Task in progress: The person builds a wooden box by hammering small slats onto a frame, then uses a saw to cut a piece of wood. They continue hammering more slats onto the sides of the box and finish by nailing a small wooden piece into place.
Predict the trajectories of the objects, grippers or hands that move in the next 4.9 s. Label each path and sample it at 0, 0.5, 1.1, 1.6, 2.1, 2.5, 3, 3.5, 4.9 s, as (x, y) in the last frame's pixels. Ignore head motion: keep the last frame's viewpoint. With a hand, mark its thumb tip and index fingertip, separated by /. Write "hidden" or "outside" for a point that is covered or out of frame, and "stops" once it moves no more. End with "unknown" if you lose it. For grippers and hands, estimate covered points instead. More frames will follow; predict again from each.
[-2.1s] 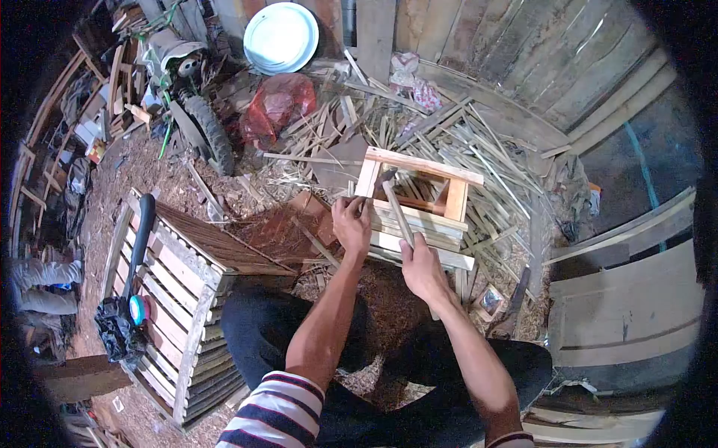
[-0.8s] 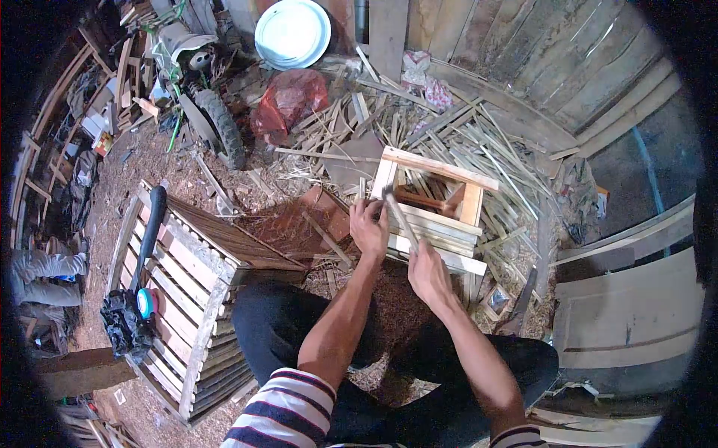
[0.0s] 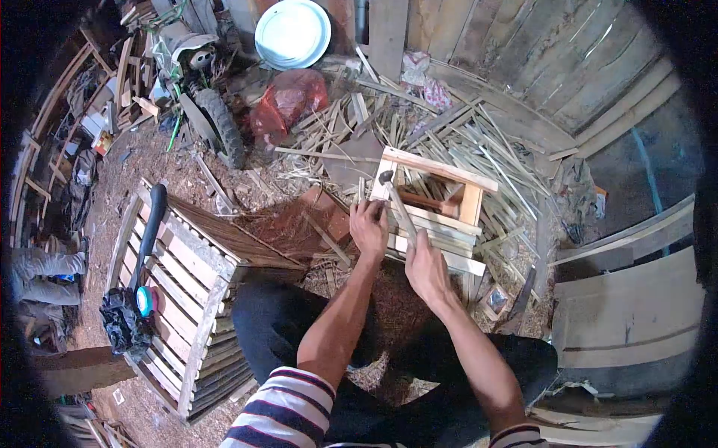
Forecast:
wooden-handled hammer: (408, 226) (409, 225) (415, 223) (490, 227) (487, 222) (499, 219) (510, 231) (507, 254) (492, 275)
thin wooden slat: (432, 217) (432, 217) (431, 215) (432, 217) (422, 214) (419, 195) (426, 220) (424, 233) (425, 236)
left hand: (384, 213)/(380, 207) (384, 213)/(378, 206) (384, 212)/(380, 203) (386, 208)/(373, 197) (385, 206)/(377, 197) (371, 161)/(376, 163) (447, 205)/(447, 200) (468, 225)/(468, 220) (467, 232)/(458, 226)
right hand: (413, 248)/(421, 244) (414, 248)/(421, 243) (418, 242)/(427, 240) (486, 247)/(494, 246) (485, 240)/(490, 243) (492, 237)/(497, 240) (505, 244)/(507, 245) (504, 265)/(509, 260) (489, 273)/(483, 285)

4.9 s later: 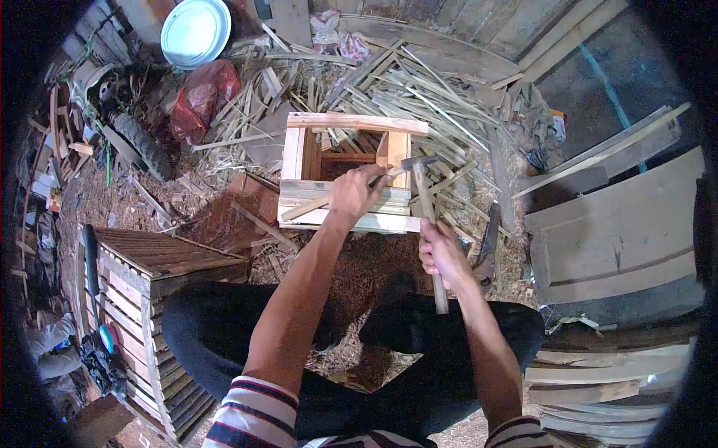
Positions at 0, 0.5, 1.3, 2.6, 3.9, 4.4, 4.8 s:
wooden-handled hammer: (430, 222) (427, 208) (429, 217) (427, 218) (413, 192) (409, 177) (456, 229)
thin wooden slat: (342, 195) (345, 195) (344, 195) (344, 196) (271, 205) (272, 190) (295, 172)
left hand: (389, 178)/(380, 174) (389, 179)/(382, 175) (391, 180)/(384, 174) (391, 178)/(383, 173) (344, 181)/(342, 166) (343, 166)/(336, 157) (370, 147)/(369, 134)
right hand: (424, 220)/(422, 236) (426, 223)/(433, 226) (426, 222)/(435, 221) (424, 226)/(433, 225) (418, 217)/(419, 194) (411, 190)/(420, 175) (398, 158)/(401, 150)

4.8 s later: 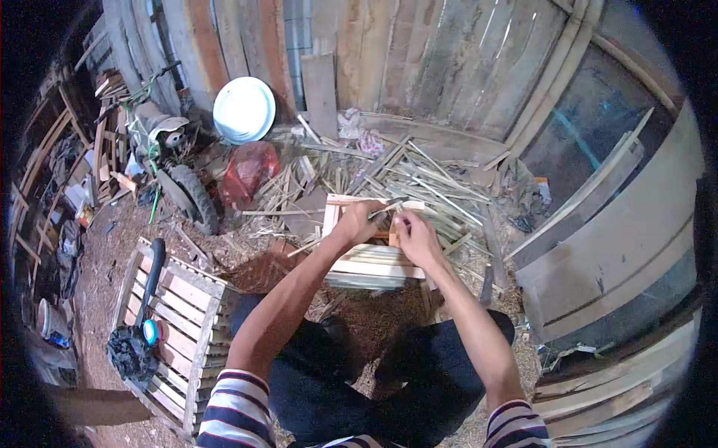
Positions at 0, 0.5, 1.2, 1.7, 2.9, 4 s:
thin wooden slat: (342, 228) (372, 224) (382, 224) (387, 219) (391, 220) (442, 303)
left hand: (386, 215)/(386, 209) (407, 212)/(407, 202) (411, 210)/(413, 199) (411, 215)/(412, 205) (411, 214)/(417, 202) (457, 299)/(455, 297)
right hand: (402, 221)/(404, 217) (417, 209)/(419, 210) (422, 206)/(421, 210) (431, 211)/(431, 212) (434, 208)/(430, 208) (468, 307)/(469, 307)

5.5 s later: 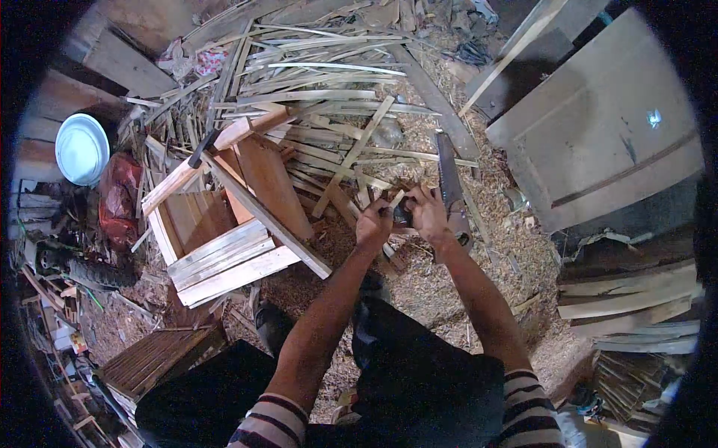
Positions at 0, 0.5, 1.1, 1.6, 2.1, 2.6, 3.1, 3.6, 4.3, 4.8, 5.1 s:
wooden-handled hammer: (260, 211) (260, 211) (260, 211) (260, 211) (260, 211) (260, 211) (244, 197) (221, 223) (255, 167) (287, 163) (283, 167)
thin wooden slat: (379, 222) (383, 214) (440, 221) (189, 291) (199, 285) (190, 299) (209, 285) (158, 275) (190, 238) (203, 238) (200, 243)
left hand: (392, 208)/(388, 208) (395, 207)/(390, 205) (480, 206)/(474, 184) (216, 267)/(213, 250) (220, 262)/(214, 252) (195, 256)/(203, 252) (232, 273)/(231, 261) (126, 254)/(129, 265) (164, 253)/(168, 261) (159, 270)/(162, 275) (159, 273)/(162, 280)
right hand: (409, 207)/(409, 205) (418, 206)/(419, 199) (508, 155)/(500, 136) (265, 249)/(260, 219) (248, 252)/(249, 228) (217, 254)/(220, 224) (256, 232)/(269, 211) (212, 265)/(222, 235) (238, 208)/(249, 188) (265, 198)/(280, 179) (262, 199)/(275, 181)

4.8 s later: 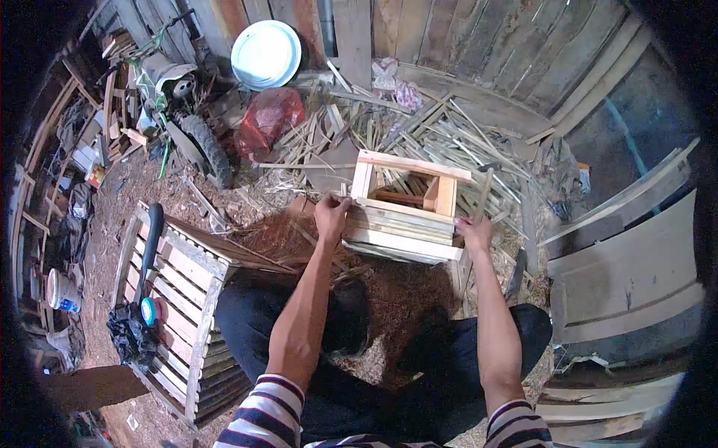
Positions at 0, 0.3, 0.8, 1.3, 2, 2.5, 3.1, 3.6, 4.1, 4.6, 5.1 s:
wooden-handled hammer: (479, 212) (479, 212) (481, 224) (479, 220) (478, 220) (479, 220) (470, 184) (409, 197) (418, 198) stops
left hand: (348, 200)/(343, 206) (351, 202)/(343, 208) (349, 206)/(342, 210) (353, 199)/(353, 199) (359, 203)/(363, 203) (359, 204)/(360, 203) (348, 199)/(353, 197) (354, 200)/(353, 197) (361, 204)/(361, 199) stops
right hand: (456, 220)/(468, 217) (455, 219)/(468, 216) (455, 226)/(469, 226) (451, 222)/(466, 221) (451, 222)/(466, 223) (452, 220)/(466, 222) (441, 199)/(450, 195) (405, 210)/(411, 207) stops

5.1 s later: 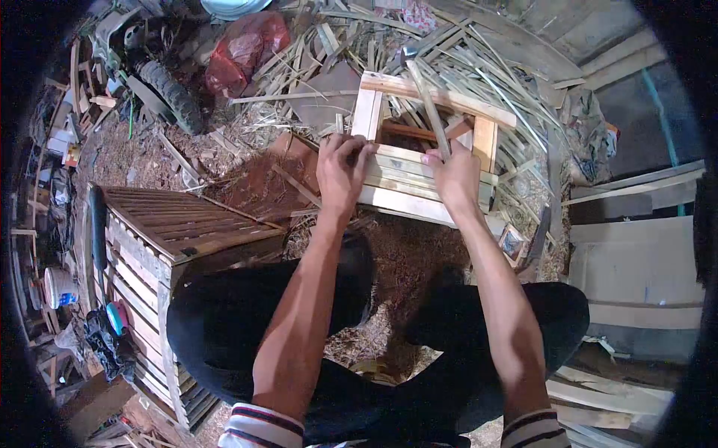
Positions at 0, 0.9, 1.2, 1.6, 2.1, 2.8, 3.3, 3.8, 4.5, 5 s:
wooden-handled hammer: (441, 137) (417, 198) (404, 189) (403, 189) (401, 187) (403, 189) (407, 193) (402, 192) (430, 177) (416, 192)
left hand: (370, 150)/(367, 145) (361, 147)/(357, 142) (365, 148)/(361, 143) (365, 147)/(361, 142) (363, 148)/(358, 144) (364, 147)/(357, 143) (362, 147)/(356, 145) (362, 150)/(356, 145) (365, 150)/(354, 147) (347, 146)/(341, 141)
right hand: (428, 157)/(438, 151) (421, 217)/(430, 208) (411, 214)/(421, 209) (412, 214)/(423, 210) (409, 214)/(421, 211) (409, 213)/(421, 207) (413, 213)/(423, 208) (410, 215)/(422, 210) (432, 203)/(443, 203) (421, 216)/(431, 213)

